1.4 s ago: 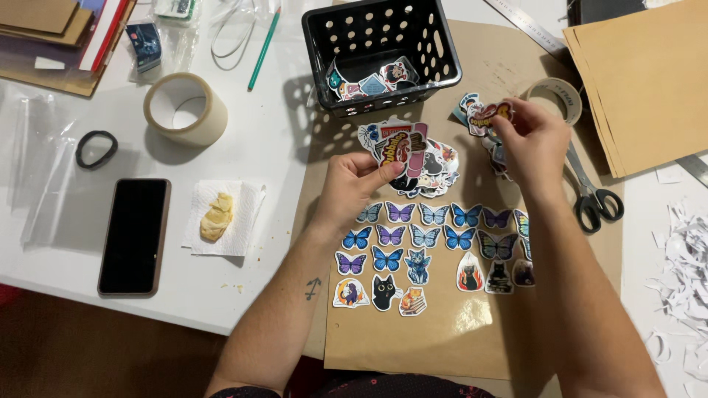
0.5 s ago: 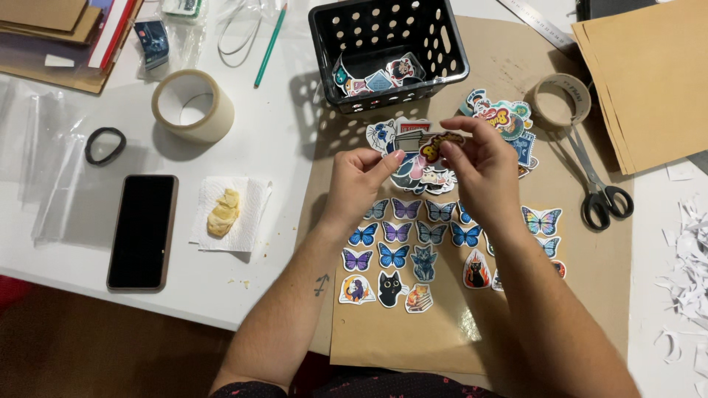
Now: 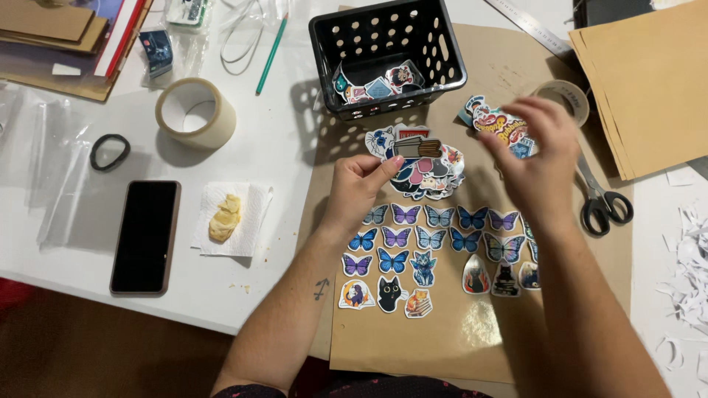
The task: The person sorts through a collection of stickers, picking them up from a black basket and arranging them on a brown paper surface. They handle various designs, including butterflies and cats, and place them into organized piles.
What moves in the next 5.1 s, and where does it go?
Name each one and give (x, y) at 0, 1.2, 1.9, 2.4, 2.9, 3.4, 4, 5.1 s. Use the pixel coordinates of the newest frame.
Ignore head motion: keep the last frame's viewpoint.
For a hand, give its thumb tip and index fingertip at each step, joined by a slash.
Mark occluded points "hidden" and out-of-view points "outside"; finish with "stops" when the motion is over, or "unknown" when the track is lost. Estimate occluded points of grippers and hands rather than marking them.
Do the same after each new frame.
grey and brown rectangular sticker: (417, 147) (505, 113) (505, 113) (505, 113) hidden hidden hidden hidden
red and orange packet sticker: (413, 135) (417, 151) (491, 121) (491, 121) (491, 121) hidden hidden hidden
dark blue can sticker with yellow lettering: hidden hidden (413, 155) (424, 151) (518, 108) (510, 116) (510, 116) hidden
pink bandage sticker: hidden hidden hidden hidden (418, 155) (427, 149) (483, 119) hidden
red ketchup bottle sticker: hidden hidden hidden hidden (399, 147) (401, 148) (402, 149) (489, 109)
left hand: (401, 159)/(368, 187) (406, 166)/(404, 175) (408, 168)/(401, 182) (405, 162)/(400, 176) (399, 163)/(365, 185) (405, 163)/(402, 171) (398, 165)/(394, 175) (403, 164)/(391, 188)
right hand: (479, 131)/(500, 110) (439, 144)/(443, 130) (404, 160)/(421, 142) (428, 149)/(431, 134) (524, 105)/(531, 93) (417, 148)/(427, 142) (502, 126)/(496, 127) (490, 109)/(500, 94)

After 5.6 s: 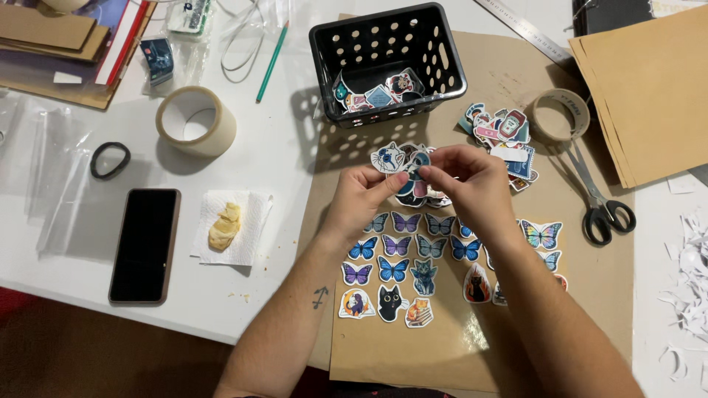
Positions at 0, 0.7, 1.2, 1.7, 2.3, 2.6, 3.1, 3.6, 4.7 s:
pink bandage sticker: hidden hidden (415, 177) (492, 129) (493, 134) (493, 134) (493, 134) hidden hidden
orange bandage sticker: hidden hidden (386, 166) (386, 165) (401, 151) (438, 145) (500, 135) stops
round blue striped sticker: hidden hidden (399, 186) (399, 183) (401, 189) (401, 185) (403, 179) (452, 145) (493, 122)
oval waffle sticker: hidden hidden hidden (402, 156) (403, 170) (403, 160) (398, 160) (397, 156) (377, 142)
black sitting cat sticker: hidden hidden hidden (412, 188) (412, 189) (412, 189) (414, 182) (415, 175) (397, 183)
left hand: (418, 174)/(417, 175) (417, 179)/(416, 182) (419, 172)/(406, 193) (410, 173)/(403, 187) (415, 186)/(410, 183) (413, 178)/(411, 177) (421, 180)/(415, 176) (405, 177)/(404, 169) (392, 156)/(387, 153)
right hand: (412, 173)/(421, 159) (393, 160)/(394, 143) (424, 162)/(442, 143) (480, 126)/(499, 114) (400, 143)/(400, 145) (493, 123)/(516, 106) (410, 181)/(423, 163) (464, 144)/(463, 134) (397, 180)/(405, 167)

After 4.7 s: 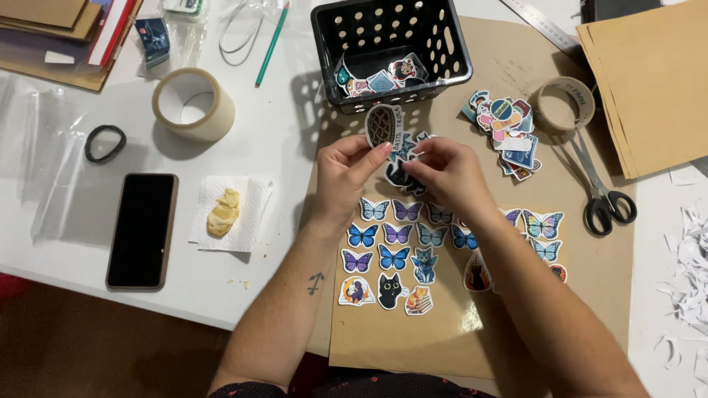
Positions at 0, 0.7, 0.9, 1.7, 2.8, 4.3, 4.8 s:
black perforated plastic basket: (391, 51) (391, 51) (391, 51) (391, 51) (407, 75) (403, 74) (403, 70)
oval waffle sticker: (383, 126) (425, 123) (516, 102) (518, 111) stops
black sitting cat sticker: (399, 171) hidden hidden (370, 162) stops
blue-grey cat sticker: (405, 149) (395, 151) (400, 154) (433, 157) hidden hidden hidden
black cat sticker with WHAT lettering: hidden hidden hidden hidden hidden (453, 173) (451, 187)
cartoon character sticker: (406, 67) (406, 67) (406, 67) (406, 67) (417, 72) (419, 84) hidden
left hand: (397, 142)/(392, 139) (402, 152)/(395, 145) (401, 159)/(401, 146) (374, 133)/(375, 135) (342, 85)/(330, 87) stops
right hand: (400, 168)/(408, 155) (441, 116)/(444, 116) (524, 95)/(537, 85) (443, 159)/(447, 149) (579, 307)/(560, 329) (473, 176)/(466, 154) (396, 87)/(389, 73)

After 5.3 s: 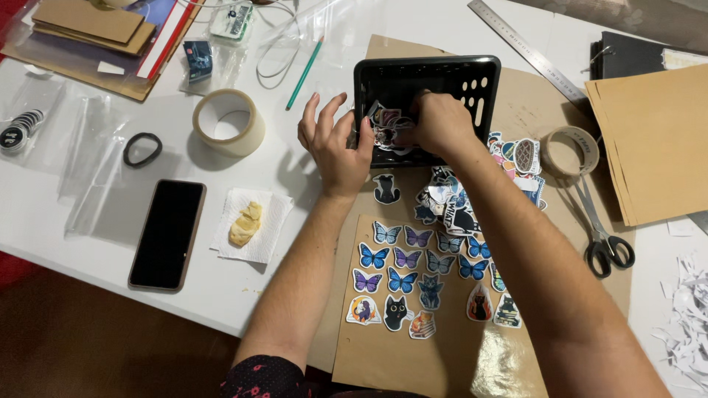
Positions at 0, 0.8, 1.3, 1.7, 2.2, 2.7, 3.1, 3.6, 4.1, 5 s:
black perforated plastic basket: (425, 111) (420, 104) (419, 96) (418, 87) stops
cartoon character sticker: hidden (407, 109) (434, 100) (507, 143) (538, 152) (563, 150) (537, 165) (490, 179) hidden hidden
dark red Doritos bag sticker: hidden (416, 93) (445, 88) (522, 131) (553, 143) (565, 138) (533, 152) (527, 163) (526, 161) (541, 163)
teal rectangular sticker: hidden (447, 110) (472, 110) (551, 156) (584, 166) (599, 163) (568, 186) (557, 193) (561, 187) (579, 186)
left hand: (367, 118)/(357, 118) (367, 114)/(355, 112) (367, 112)/(352, 102) (454, 139)/(438, 128) (508, 171)/(501, 154) (527, 161)/(517, 147) (542, 180)/(516, 171) (497, 185)/(488, 180) (446, 210)/(450, 207) (493, 208)/(490, 201)
right hand: (401, 137)/(415, 116) (429, 109)/(434, 104) (457, 110)/(459, 109) (532, 155)/(535, 152) (563, 162)/(570, 151) (572, 158)/(580, 152) (549, 179)/(553, 174) (535, 183)/(541, 178) (536, 182)/(541, 176) (553, 182)/(555, 175)

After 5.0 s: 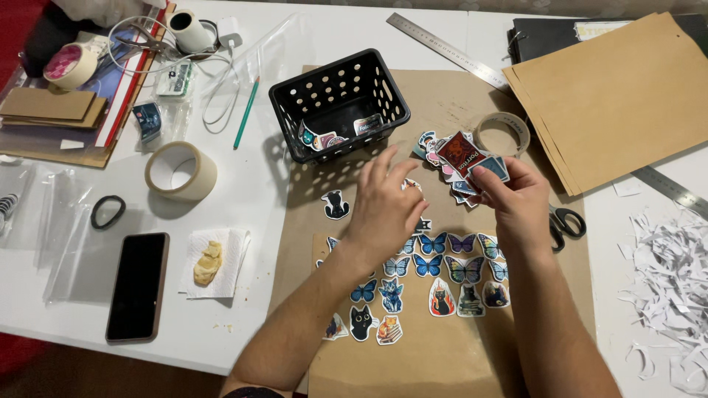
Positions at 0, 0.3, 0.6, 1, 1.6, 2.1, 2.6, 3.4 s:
dark red Doritos bag sticker: (461, 154) (456, 155) (460, 139) (461, 130) (411, 185) (379, 205) (367, 203) (367, 205)
teal rectangular sticker: (490, 169) (492, 172) (505, 169) (513, 168) (455, 196) (415, 203) (454, 152) (445, 149)
red and yellow snack sticker: hidden hidden (488, 157) (495, 157) (431, 188) (393, 199) (380, 199) (387, 194)
left hand: (424, 204)/(420, 198) (455, 166)/(435, 152) (455, 136)/(448, 137) (457, 128)/(457, 131) (411, 183)/(415, 181) (400, 209)/(398, 204) (385, 204)/(385, 198) (390, 207)/(390, 199)
right hand: (474, 170)/(478, 162) (472, 169)/(479, 159) (486, 167)/(493, 156) (494, 167)/(506, 146) (440, 199)/(446, 173) (418, 205)/(425, 195) (458, 152)/(457, 137) (392, 199)/(394, 184)

